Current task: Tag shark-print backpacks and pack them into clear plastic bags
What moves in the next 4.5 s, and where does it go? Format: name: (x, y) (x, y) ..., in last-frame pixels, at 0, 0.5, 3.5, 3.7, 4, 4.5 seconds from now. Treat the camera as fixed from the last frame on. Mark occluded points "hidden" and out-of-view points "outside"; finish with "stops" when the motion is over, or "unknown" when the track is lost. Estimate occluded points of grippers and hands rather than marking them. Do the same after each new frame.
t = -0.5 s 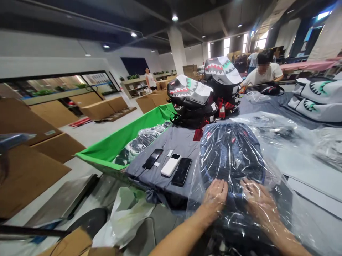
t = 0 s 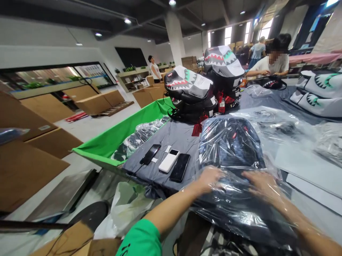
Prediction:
blue and black backpack: (231, 151) (229, 151) (232, 162) stops

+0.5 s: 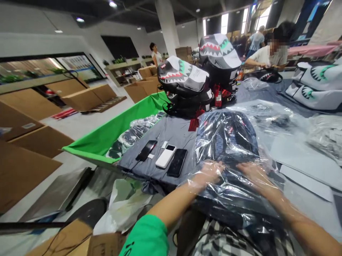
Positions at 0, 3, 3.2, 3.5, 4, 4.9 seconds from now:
blue and black backpack: (227, 144) (230, 155) (230, 155) (230, 155) (230, 155) (226, 154)

